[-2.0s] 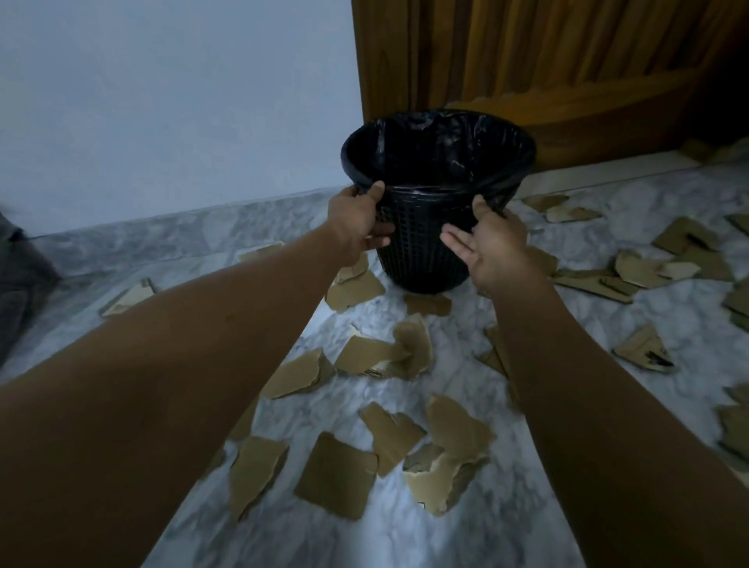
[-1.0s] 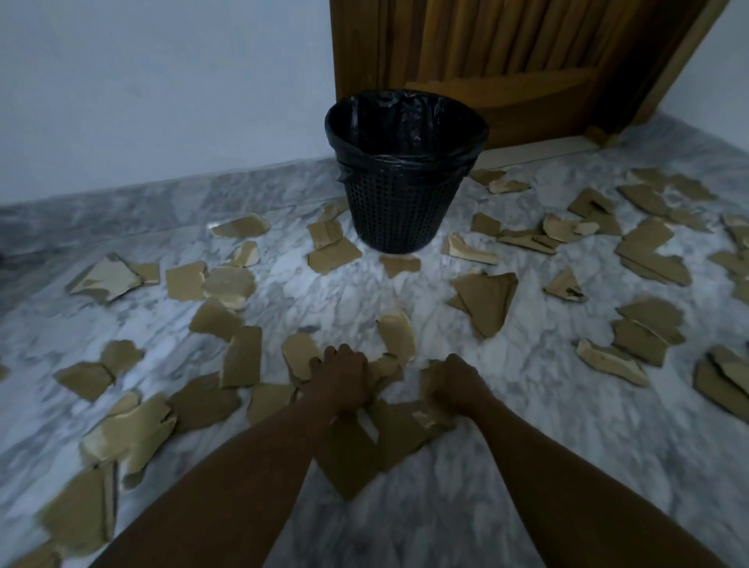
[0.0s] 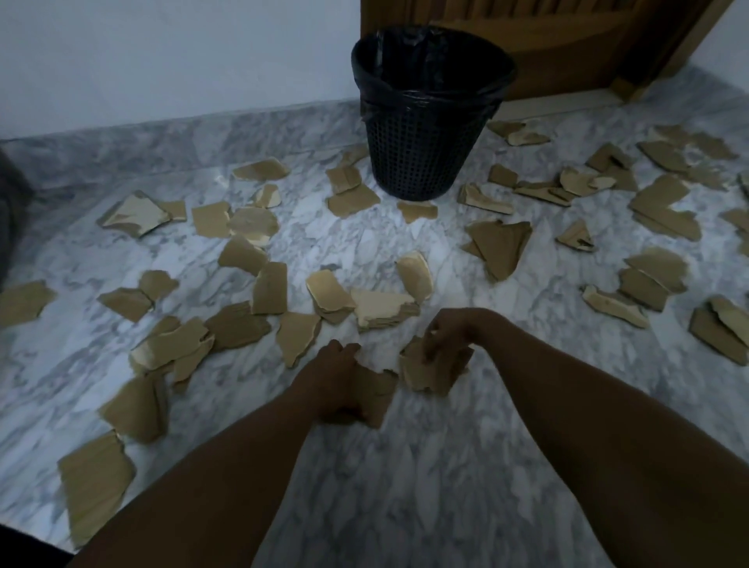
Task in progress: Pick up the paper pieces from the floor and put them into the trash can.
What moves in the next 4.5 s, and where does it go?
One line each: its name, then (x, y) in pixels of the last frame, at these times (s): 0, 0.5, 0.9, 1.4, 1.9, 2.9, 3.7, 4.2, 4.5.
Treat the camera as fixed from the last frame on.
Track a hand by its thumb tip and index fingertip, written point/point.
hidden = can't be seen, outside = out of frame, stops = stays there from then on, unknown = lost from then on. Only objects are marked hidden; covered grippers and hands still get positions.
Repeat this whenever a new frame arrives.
bunch of brown cardboard scraps: (366, 395) (407, 327) (413, 342) (325, 336) (320, 343) (130, 452) (89, 443) (189, 383) (189, 383)
bunch of tan cardboard scraps: (431, 365) (454, 376) (439, 270) (369, 279) (354, 356) (145, 352) (150, 391) (267, 380) (241, 357)
left hand: (370, 417)/(356, 346) (408, 323)/(386, 306) (412, 337)/(400, 314) (318, 322)/(308, 316) (313, 331)/(297, 331) (123, 440)/(109, 436) (81, 437)/(50, 444) (186, 381)/(176, 338) (183, 381)/(177, 344)
right hand: (421, 358)/(429, 350) (449, 380)/(458, 365) (437, 273)/(457, 268) (369, 288)/(395, 261) (360, 365)/(363, 350) (137, 359)/(171, 322) (164, 418)/(167, 352) (283, 390)/(288, 358) (259, 365)/(267, 348)

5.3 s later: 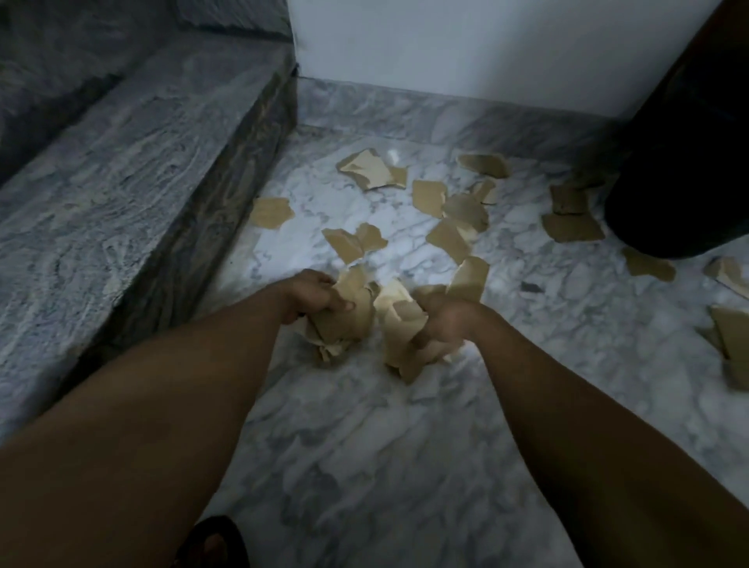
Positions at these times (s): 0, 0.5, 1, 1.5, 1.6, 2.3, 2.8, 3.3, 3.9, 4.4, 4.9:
bunch of brown cardboard scraps: (343, 314) (367, 330) (354, 329) (412, 370) (413, 370) (346, 289) (324, 300) (312, 300) (275, 317) (291, 233) (306, 245)
bunch of tan cardboard scraps: (405, 328) (471, 265) (436, 300) (470, 317) (479, 312) (406, 280) (371, 261) (355, 260) (334, 288) (366, 273) (360, 271)
left hand: (360, 301)/(335, 282) (379, 316)/(363, 294) (362, 321)/(352, 312) (424, 364)/(409, 345) (426, 363)/(410, 344) (346, 284)/(342, 228) (340, 293)/(325, 255) (322, 295)/(317, 261) (288, 310)/(266, 283) (300, 228)/(279, 208) (320, 243)/(297, 213)
right hand: (408, 341)/(409, 316) (459, 265)/(471, 277) (427, 304)/(465, 295) (456, 324)/(476, 319) (464, 317)/(485, 315) (411, 294)/(415, 286) (384, 272)/(375, 242) (358, 267)/(349, 231) (327, 277)/(322, 254) (366, 274)/(371, 251) (365, 255)/(366, 241)

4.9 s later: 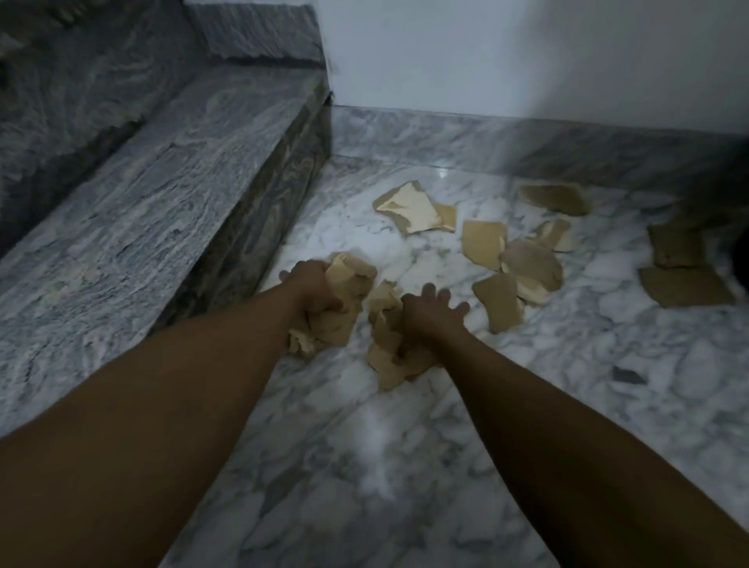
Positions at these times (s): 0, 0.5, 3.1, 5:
bunch of brown cardboard scraps: (334, 305) (400, 358) (418, 238) outside
bunch of tan cardboard scraps: (396, 340) (485, 388) (480, 293) outside
left hand: (349, 305)/(325, 264) (417, 369)/(395, 324) (422, 213)/(407, 172) outside
right hand: (402, 321)/(404, 300) (486, 416)/(508, 377) (466, 273)/(514, 261) outside

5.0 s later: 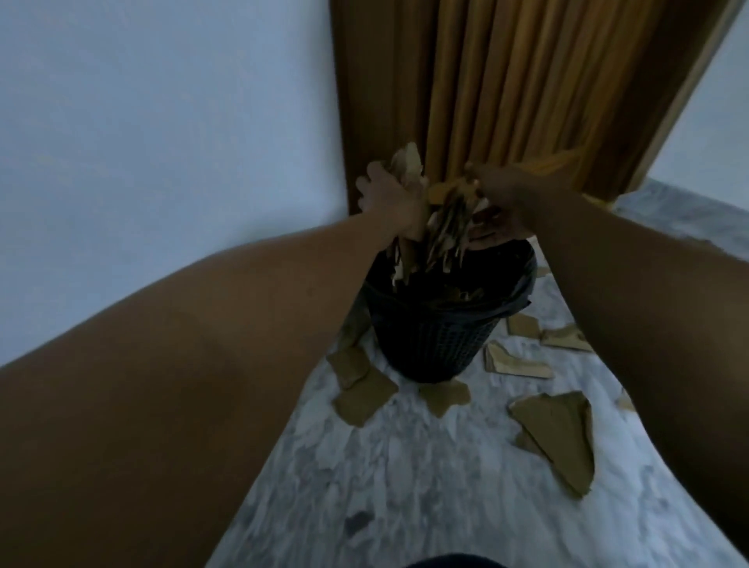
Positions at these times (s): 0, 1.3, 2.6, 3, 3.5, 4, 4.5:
bunch of brown cardboard scraps: (405, 211) (408, 281) stops
bunch of tan cardboard scraps: (452, 228) (453, 293) stops
small stack of cardboard scraps: (444, 396) (452, 403) (519, 448) (410, 421) (401, 436) (357, 447) (268, 422)
large triangular cardboard piece with scraps: (559, 433) (554, 421) (567, 412) (487, 388) (472, 437) (420, 458) (347, 413)
left hand: (420, 175)/(378, 165) (456, 431)/(459, 405) (520, 440)/(512, 425) (415, 414)/(406, 387) (400, 436)/(391, 399) (348, 444)/(350, 424) (264, 417)/(254, 398)
right hand: (465, 170)/(468, 199) (557, 423)/(589, 436) (579, 417)/(577, 418) (467, 386)/(492, 355) (462, 431)/(492, 402) (418, 457)/(454, 441) (341, 393)/(366, 390)

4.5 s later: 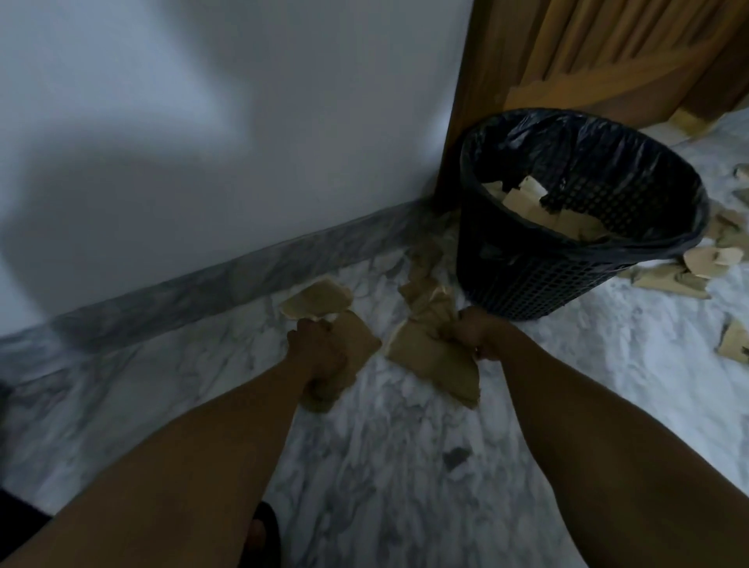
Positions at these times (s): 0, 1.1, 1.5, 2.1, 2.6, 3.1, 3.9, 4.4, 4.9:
black mesh trash can: (564, 213) (564, 213) (564, 213) (564, 213) (564, 213) (564, 213) (578, 226) outside outside
small stack of cardboard scraps: (343, 355) (330, 299) (335, 296) (346, 309) (396, 94) (576, 145) hidden hidden hidden
large triangular cardboard piece with scraps: (435, 351) (408, 296) (410, 292) (396, 347) (472, 114) (618, 141) (587, 199) hidden hidden
left hand: (345, 351)/(327, 330) (345, 315)/(317, 290) (342, 316)/(316, 281) (360, 338)/(329, 318) (403, 83)/(404, 98) (609, 103)/(599, 85) (507, 181)/(514, 183) unknown
right hand: (429, 330)/(448, 327) (412, 273)/(421, 276) (399, 267)/(417, 255) (408, 313)/(407, 324) (489, 57)/(495, 65) (661, 86)/(647, 105) (715, 224)/(693, 232) outside outside

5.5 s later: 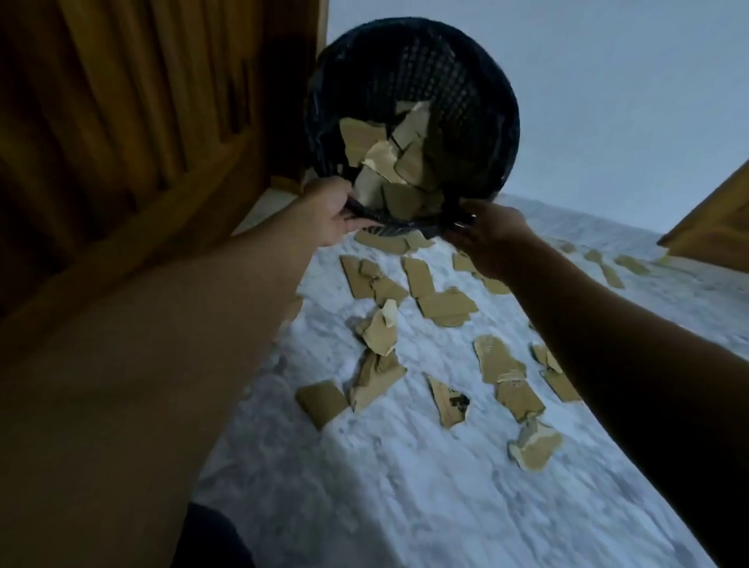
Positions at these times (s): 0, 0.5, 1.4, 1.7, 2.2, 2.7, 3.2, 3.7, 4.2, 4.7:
black mesh trash can: (410, 129) (290, 167) (304, 198) stops
pale-edged cardboard scraps: (293, 308) (293, 308) (293, 308) (214, 381) (245, 335) (249, 335) (274, 340) (390, 382) (383, 389) (385, 386)
square cardboard piece with scraps: (322, 402) (322, 402) (322, 402) (316, 402) (301, 356) (285, 340) (327, 304) (386, 344) (398, 359) (403, 335)
left hand: (357, 201)/(363, 196) (273, 214)/(279, 212) (227, 340)/(201, 319) (213, 414)/(200, 359) (256, 343)/(231, 325) (255, 349)/(232, 313) (275, 349)/(244, 339) (387, 389)/(367, 361) (366, 394)/(351, 370) (375, 395)/(351, 372)
right hand: (459, 208)/(454, 209) (335, 217)/(340, 212) (304, 316)/(304, 302) (327, 424)/(300, 379) (302, 355)/(303, 339) (299, 354)/(280, 317) (323, 314)/(333, 322) (380, 340)/(383, 345) (404, 371)/(399, 345) (410, 335)/(412, 327)

